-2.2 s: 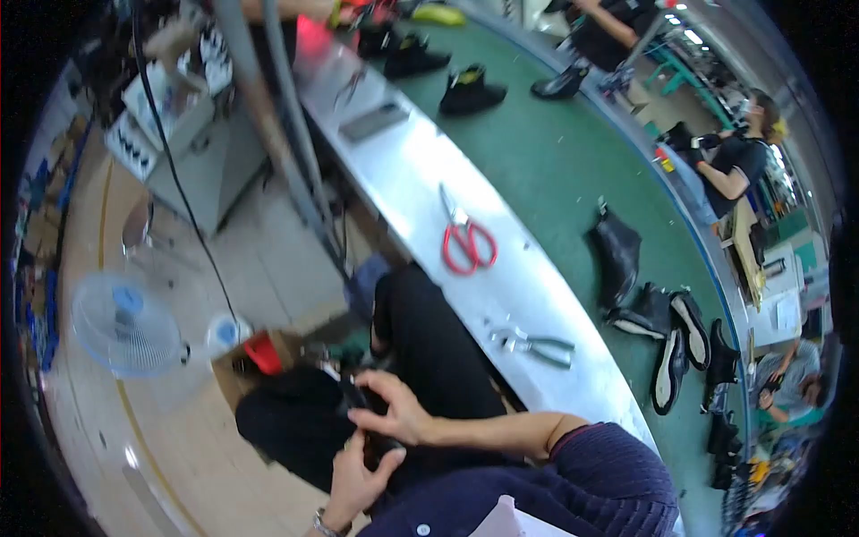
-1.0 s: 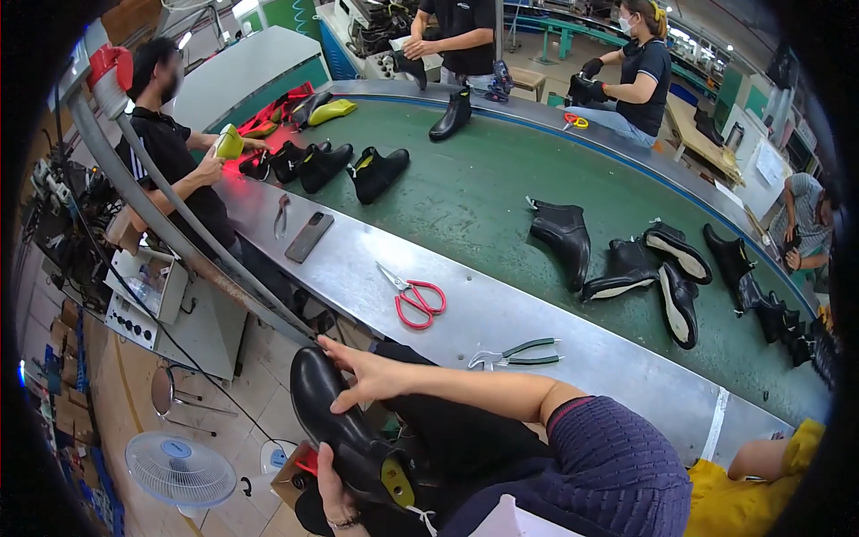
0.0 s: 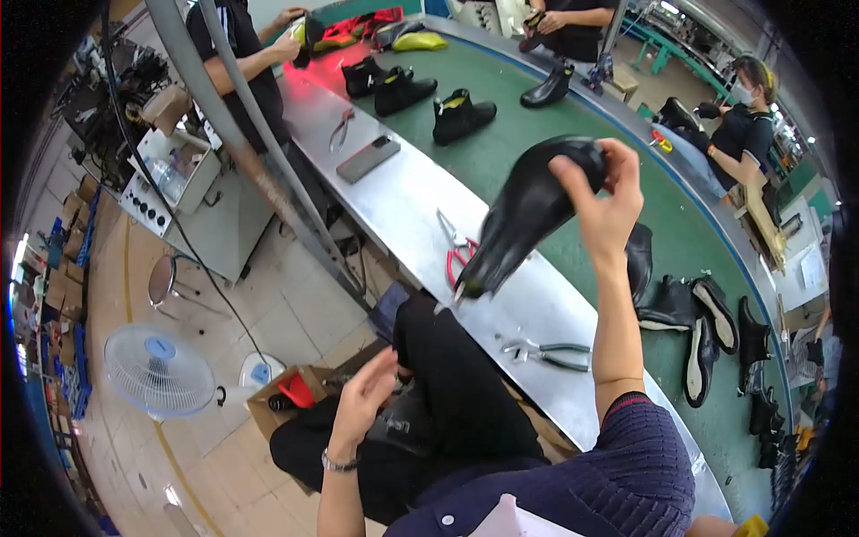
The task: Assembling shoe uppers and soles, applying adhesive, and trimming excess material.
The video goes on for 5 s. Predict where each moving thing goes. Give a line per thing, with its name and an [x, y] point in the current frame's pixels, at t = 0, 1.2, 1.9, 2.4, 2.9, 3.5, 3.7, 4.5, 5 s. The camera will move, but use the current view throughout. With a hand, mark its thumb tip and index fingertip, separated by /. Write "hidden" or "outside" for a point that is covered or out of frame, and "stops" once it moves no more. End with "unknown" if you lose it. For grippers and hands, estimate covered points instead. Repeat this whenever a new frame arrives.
black leather ankle boot: [530, 215] [626, 259] stops
black leather ankle boot: [462, 118] [465, 119] [441, 323] [387, 412] [340, 444] [370, 409] [374, 410] [377, 409] [381, 410]
green-handled lasting pliers: [541, 353] [541, 353] [541, 353] [541, 353] [536, 342] [371, 378] [328, 381] [317, 369] [275, 367]
thin black tie band: hidden hidden hidden hidden [302, 435] [329, 389] stops
left hand: [393, 378]/[388, 350] [400, 372]/[397, 355] [439, 400]/[388, 307] [409, 457]/[353, 400] [314, 446]/[319, 433] [328, 401]/[308, 381] [312, 380]/[298, 367] [310, 390]/[306, 370] [313, 395]/[303, 371]
right hand: [558, 162]/[598, 146] [445, 126]/[455, 118] [418, 224]/[422, 222] [369, 323]/[357, 305] [549, 353]/[549, 327] [399, 393]/[378, 353] [343, 385]/[339, 351] [354, 370]/[325, 345] [328, 367]/[271, 339]

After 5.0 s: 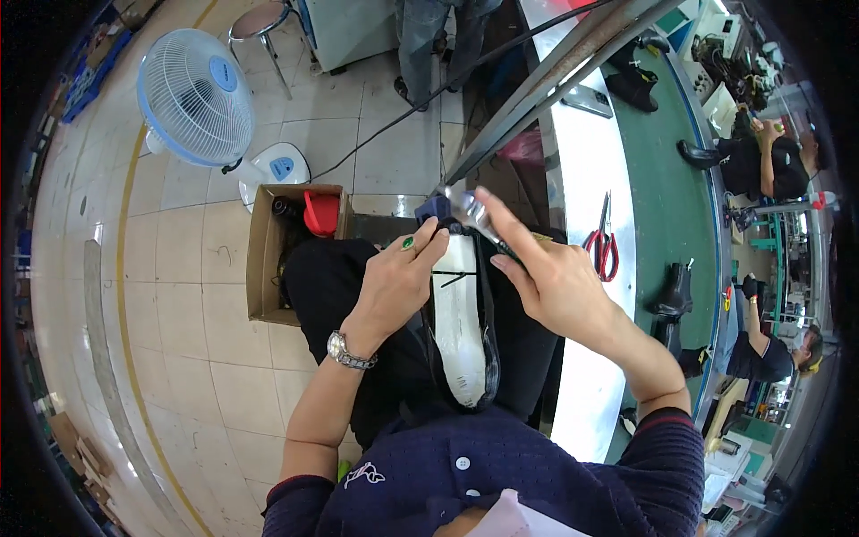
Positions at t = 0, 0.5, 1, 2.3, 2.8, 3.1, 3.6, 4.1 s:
black leather ankle boot: [460, 318] [471, 319] [443, 325] [448, 320] [459, 323] [467, 329] [497, 331] [497, 331]
green-handled lasting pliers: [486, 226] [480, 225] [595, 330] [629, 363] [629, 363] [629, 363] [629, 363] [628, 351]
red-handled scissors: [601, 243] [601, 243] [601, 243] [539, 390] [510, 377] [589, 338] [600, 262] [603, 261]
thin black tie band: [455, 274] [456, 264] [412, 263] [442, 268] [452, 270] [366, 238] [236, 193] hidden
left hand: [422, 260]/[442, 232] [434, 238]/[426, 211] [403, 236]/[415, 221] [438, 298]/[416, 262] [452, 299]/[426, 250] [452, 264]/[446, 259] [260, 198]/[247, 177] [503, 335]/[530, 291]
right hand: [504, 261]/[494, 188] [488, 263]/[474, 194] [569, 341]/[598, 318] [562, 405]/[505, 405] [495, 374]/[502, 406] [567, 338]/[564, 338] [599, 277]/[611, 267] [596, 335]/[619, 323]

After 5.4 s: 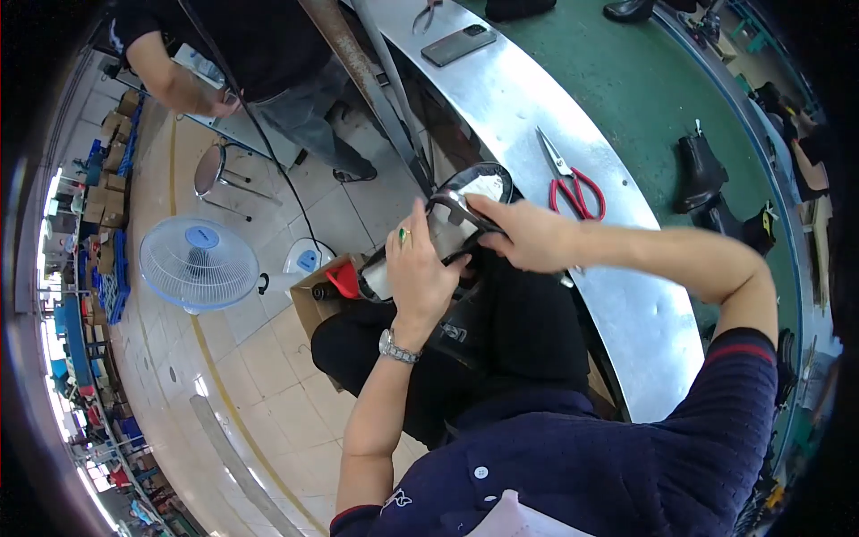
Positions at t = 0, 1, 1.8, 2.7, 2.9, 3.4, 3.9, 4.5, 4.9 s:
black leather ankle boot: [440, 231] [429, 236] [419, 236] [415, 234] [416, 235] [408, 240] [415, 233] [405, 323] [389, 336]
green-handled lasting pliers: [472, 217] [433, 163] [384, 192] [352, 229] [352, 252] [346, 270] [354, 257] [384, 330] [377, 350]
left hand: [461, 257]/[419, 199] [465, 254]/[442, 214] [466, 250]/[437, 217] [421, 259]/[405, 223] [430, 261]/[407, 227] [436, 261]/[400, 232] [416, 278]/[381, 249] [430, 354]/[377, 305] [421, 354]/[394, 324]
right hand: [485, 240]/[467, 201] [484, 205]/[468, 158] [473, 211]/[438, 162] [457, 228]/[423, 171] [463, 240]/[422, 193] [446, 251]/[417, 202] [414, 262]/[388, 206] [484, 307]/[455, 258] [460, 349]/[411, 317]

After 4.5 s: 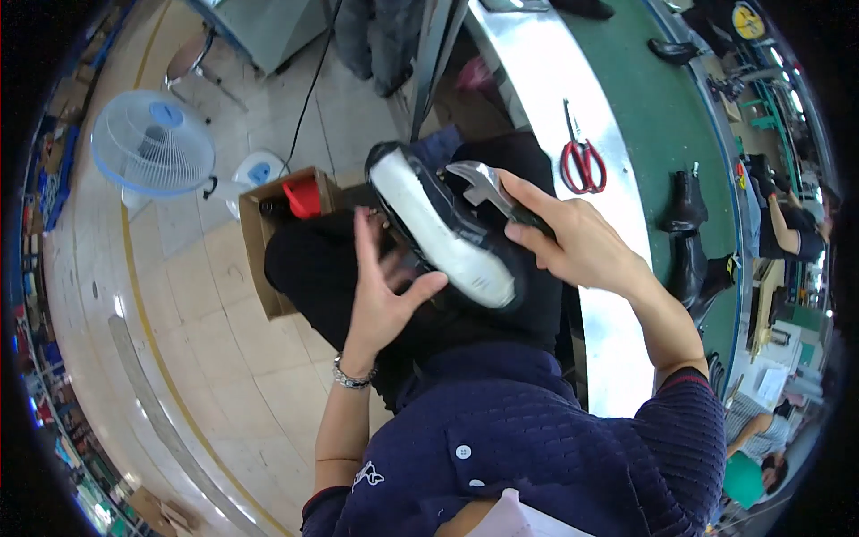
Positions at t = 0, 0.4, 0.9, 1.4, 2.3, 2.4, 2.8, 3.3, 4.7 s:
black leather ankle boot: [440, 226] [404, 242] [409, 242] [417, 244] [417, 251] [415, 244] stops
green-handled lasting pliers: [499, 199] [415, 248] [416, 251] [414, 281] [396, 179] [354, 181] [391, 200] [382, 236] [369, 299]
left hand: [443, 276]/[371, 211] [415, 279]/[379, 241] [380, 270]/[380, 280] [391, 274]/[399, 251] [402, 232]/[406, 216] [404, 231]/[400, 199] [407, 230]/[404, 198] [413, 260]/[407, 221] [418, 288]/[422, 261]
right hand: [518, 233]/[498, 174] [467, 279]/[421, 230] [460, 275]/[417, 232] [490, 283]/[418, 263] [428, 184]/[363, 171] [409, 188]/[338, 159] [426, 215]/[377, 182] [436, 241]/[372, 210] [450, 284]/[359, 265]

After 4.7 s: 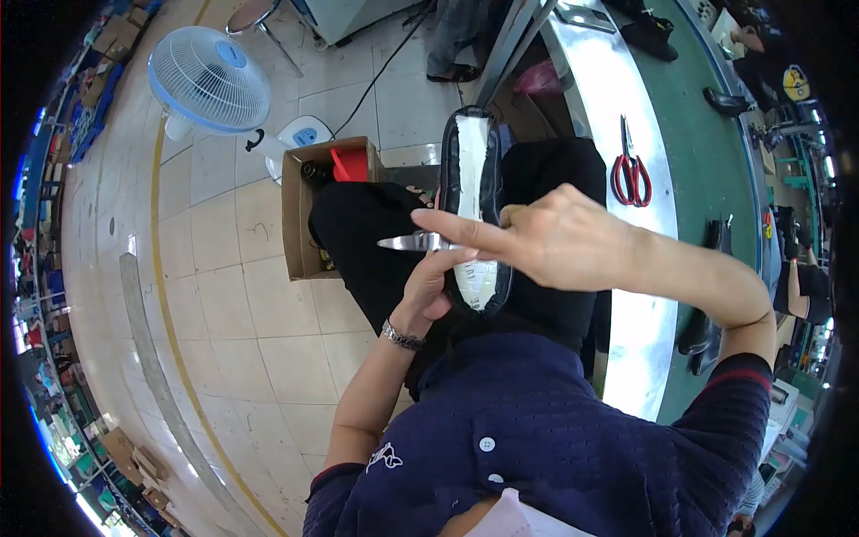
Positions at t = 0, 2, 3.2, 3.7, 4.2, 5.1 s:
black leather ankle boot: [472, 212] [475, 207] [494, 199] [508, 261] [510, 268] [501, 234]
green-handled lasting pliers: [432, 242] [446, 274] [597, 215] [565, 307] [557, 301] [641, 282]
left hand: [468, 253]/[472, 231] [487, 297]/[489, 274] [512, 277]/[461, 168] [511, 262]/[493, 211] [522, 252]/[498, 217] [479, 128]/[542, 185]
right hand: [512, 242]/[433, 203] [513, 275]/[438, 275] [593, 229]/[582, 223] [548, 293]/[552, 331] [545, 316]/[567, 330] [565, 304]/[566, 229]

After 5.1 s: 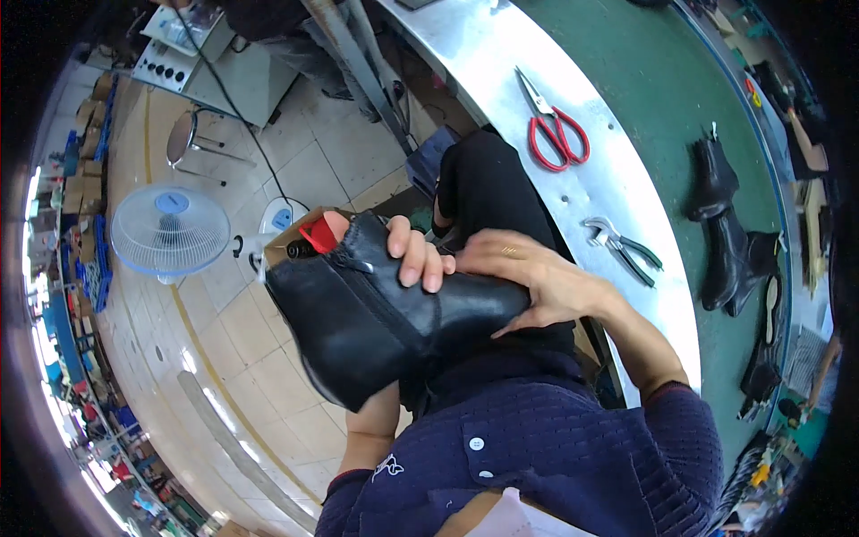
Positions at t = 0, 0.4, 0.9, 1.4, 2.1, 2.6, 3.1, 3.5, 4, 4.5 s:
black leather ankle boot: [383, 309] [445, 195] [677, 107] [670, 103] stops
black leather ankle boot: outside outside outside outside [552, 2] [446, 259] [364, 273] [368, 296] [372, 262] [390, 264]
green-handled lasting pliers: [620, 247] [620, 247] [620, 247] [620, 247] [620, 247] [614, 241] [607, 236] [625, 256] [426, 212] [381, 217]
left hand: [328, 219]/[390, 253] [353, 224]/[396, 208] [234, 467]/[166, 376] [143, 238]/[109, 169] [311, 200]/[312, 145] [456, 313]/[415, 223] [398, 345]/[363, 293] [350, 291]/[359, 279] [342, 241]/[354, 224] [361, 242]/[364, 223]
right hand: [500, 331]/[461, 263] [509, 274]/[505, 239] [657, 121]/[685, 119] outside outside [422, 152]/[434, 183] [604, 249]/[613, 209] [621, 231]/[613, 233] [451, 233]/[433, 181] [414, 234]/[393, 184]

